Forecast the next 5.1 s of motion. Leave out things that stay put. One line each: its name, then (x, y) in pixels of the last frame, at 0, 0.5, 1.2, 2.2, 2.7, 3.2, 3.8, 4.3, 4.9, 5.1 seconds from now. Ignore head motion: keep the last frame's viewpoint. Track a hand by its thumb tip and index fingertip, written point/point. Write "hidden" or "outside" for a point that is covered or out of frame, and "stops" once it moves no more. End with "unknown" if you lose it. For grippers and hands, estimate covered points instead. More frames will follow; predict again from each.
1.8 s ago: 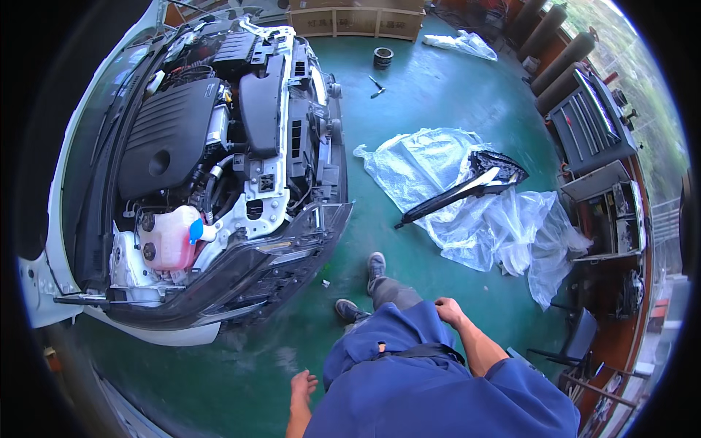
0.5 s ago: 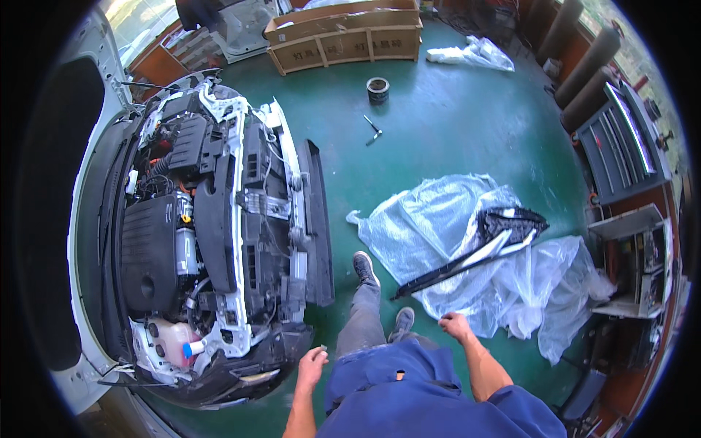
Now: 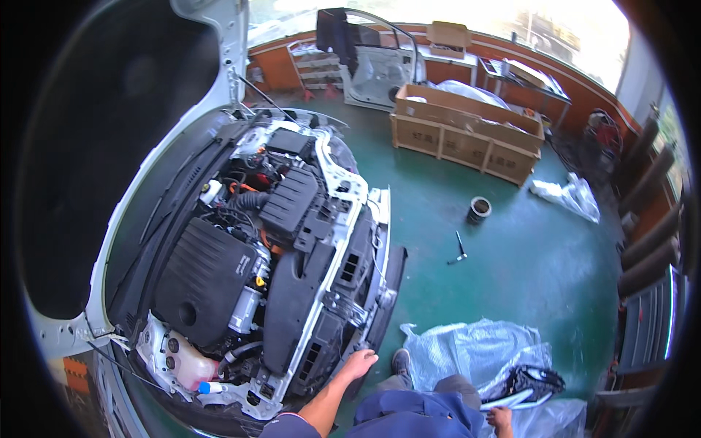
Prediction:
white car front fender: (320, 116) (320, 116) (320, 116) (320, 116) (320, 116) (320, 116) (266, 117) (263, 123) (266, 118) (269, 122)
left hand: (376, 357)/(371, 353) (396, 327)/(391, 330) (416, 233)/(414, 243) (383, 169)/(385, 177) (362, 134)/(362, 142) (300, 105)/(295, 106) (276, 110)/(271, 111) (257, 117)/(252, 123) (253, 119)/(251, 124) (254, 122)/(253, 129)
right hand: (491, 411)/(489, 412) (484, 357)/(483, 355) (491, 205)/(490, 207) (433, 136)/(432, 139) (388, 116)/(388, 117) (371, 108)/(372, 108) (335, 110)/(336, 110) (273, 110)/(271, 113) (252, 113)/(246, 117) (256, 116)/(248, 121)

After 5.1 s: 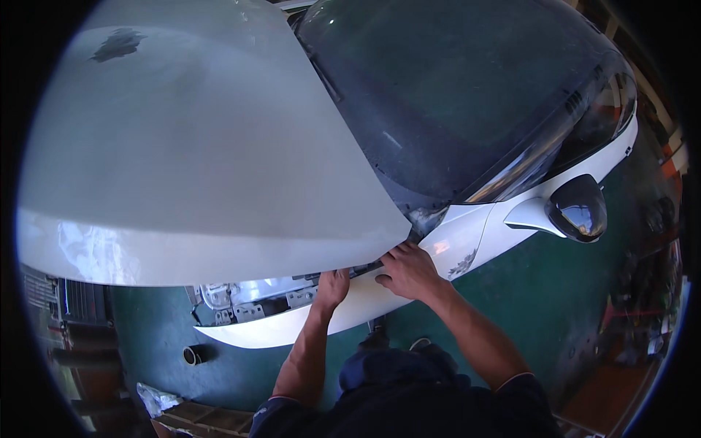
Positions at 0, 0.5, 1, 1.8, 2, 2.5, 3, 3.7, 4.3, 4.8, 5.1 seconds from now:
white car front fender: (367, 298) (370, 302) (365, 303) (376, 301) (365, 302) (368, 310) (358, 305) (362, 301) (359, 283) (354, 310) (382, 304)
left hand: (345, 257)/(347, 248) (365, 251)/(360, 245) (360, 249)/(356, 254) (368, 255)/(362, 254) (344, 258)/(345, 254) (348, 256)/(344, 248) (356, 251)/(349, 245) (361, 246)/(352, 241) (348, 246)/(350, 224) (338, 270)/(340, 259) (329, 290)/(331, 277)
right hand: (382, 279)/(381, 254) (360, 273)/(360, 246) (359, 266)/(362, 254) (368, 278)/(370, 258) (378, 290)/(380, 267) (343, 280)/(341, 261) (334, 277)/(334, 252) (332, 280)/(334, 259) (328, 285)/(330, 233) (367, 300)/(362, 271) (427, 300)/(423, 274)

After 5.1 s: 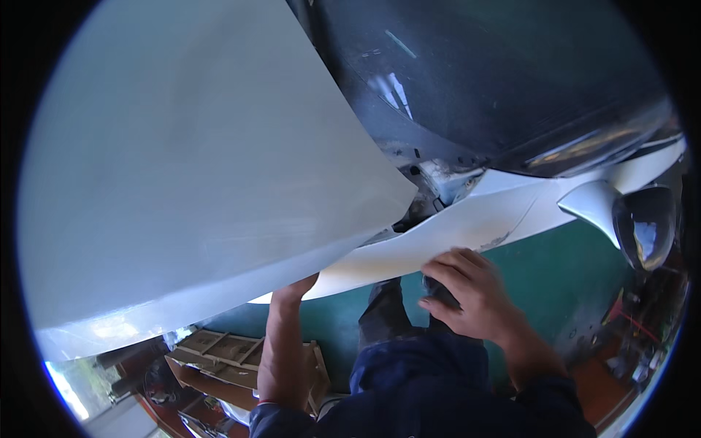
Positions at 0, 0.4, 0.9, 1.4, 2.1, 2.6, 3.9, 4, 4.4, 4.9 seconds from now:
white car front fender: (378, 263) (376, 263) (330, 284) (321, 281) (326, 282) (327, 282) (341, 275) (341, 277) (363, 264) (369, 265)
left hand: (308, 249)/(311, 234) (328, 243)/(328, 232) (291, 274)/(279, 269) (291, 279)/(276, 268) (291, 285)/(283, 272) (294, 284)/(281, 270) (353, 226)/(362, 214) (349, 224)/(360, 211) (342, 223)/(347, 205) (343, 233)/(344, 219)
right hand: (424, 302)/(424, 268) (421, 299)/(414, 276) (366, 238)/(356, 214) (381, 231)/(374, 211) (375, 240)/(393, 211) (402, 229)/(401, 213) (398, 238)/(392, 222) (405, 242)/(399, 226) (441, 261)/(438, 247) (433, 261)/(430, 249)

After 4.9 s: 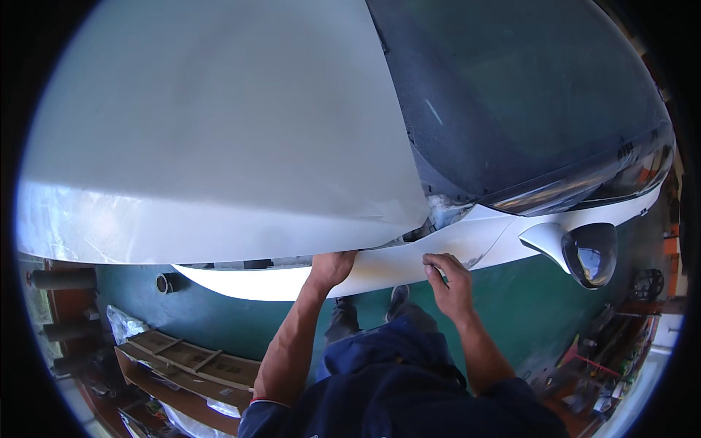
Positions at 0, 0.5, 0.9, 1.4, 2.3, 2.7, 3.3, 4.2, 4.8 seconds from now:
white car front fender: (372, 272) (376, 269) (382, 269) (385, 270) (382, 270) (342, 281) (311, 282) stops
left hand: (355, 243)/(357, 232) (357, 261)/(351, 241) (368, 263)/(363, 244) (373, 261)/(364, 242) (371, 254)/(360, 235) (373, 252)/(355, 233) (347, 269)/(338, 249) (256, 266)/(256, 261) (239, 335)/(238, 328)
right hand: (428, 267)/(427, 258) (424, 276)/(422, 268) (416, 272)/(415, 265) (410, 268)/(409, 259) (410, 273)/(408, 264) (386, 259)/(382, 243) (366, 243)/(368, 227) (362, 235)/(368, 228) (374, 229)/(376, 220)

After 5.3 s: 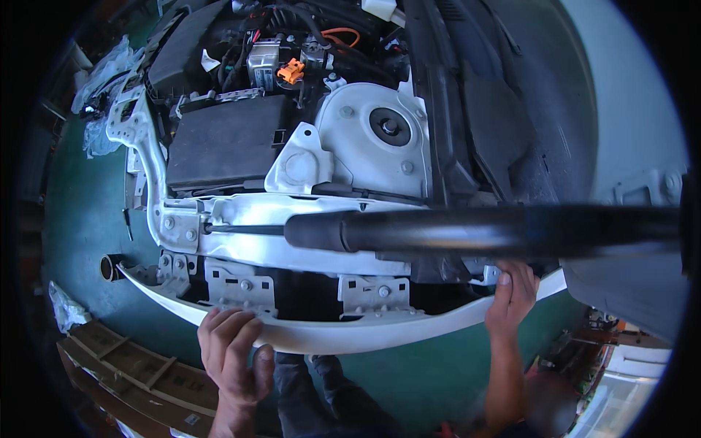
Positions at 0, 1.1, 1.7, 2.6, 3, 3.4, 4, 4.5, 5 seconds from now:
white car front fender: (372, 336) (361, 344) (362, 352) (347, 344) (324, 343) (316, 340) (323, 342) (346, 343) (366, 345)
left hand: (268, 344)/(258, 324) (292, 336)/(283, 336) (298, 348)/(286, 340) (292, 339)/(284, 327) (298, 337)/(282, 325) (297, 336)/(283, 324) (298, 337)/(282, 325) (300, 340)/(284, 326) (286, 332)/(285, 334)
right hand: (505, 275)/(501, 261) (519, 289)/(524, 265) (523, 291)/(515, 276) (516, 285)/(510, 273) (515, 283)/(505, 273) (512, 283)/(504, 272) (514, 284)/(505, 271) (517, 285)/(506, 271) (520, 287)/(512, 274)

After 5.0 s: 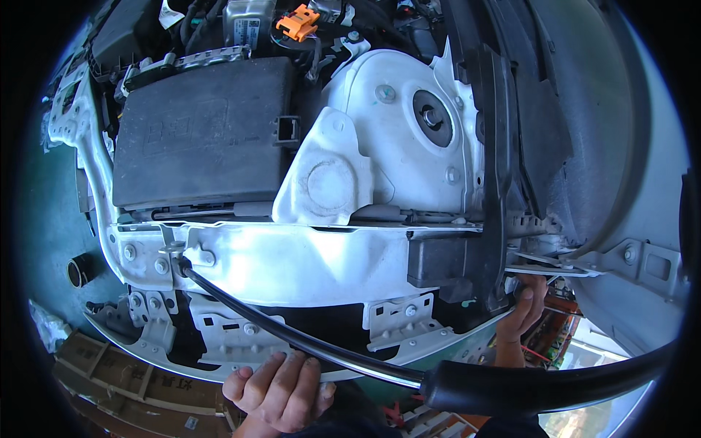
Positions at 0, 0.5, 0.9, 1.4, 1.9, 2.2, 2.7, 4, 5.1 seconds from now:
white car front fender: (389, 364) (387, 363) (360, 367) (369, 363) (372, 361) (369, 349) (380, 358) (368, 366) (411, 342)
left hand: (303, 366)/(303, 369) (300, 365)/(299, 367) (324, 375)/(304, 360) (319, 369)/(302, 353) (315, 367)/(303, 353) (325, 359)/(319, 351) (372, 332)/(366, 326) (361, 344)/(339, 341) (393, 362)/(372, 352)
right hand: (529, 291)/(518, 273) (529, 291)/(515, 273) (527, 288)/(515, 270) (523, 285)/(513, 264) (521, 285)/(512, 264) (516, 282)/(509, 264) (519, 284)/(511, 264) (521, 288)/(512, 268) (521, 282)/(518, 264)

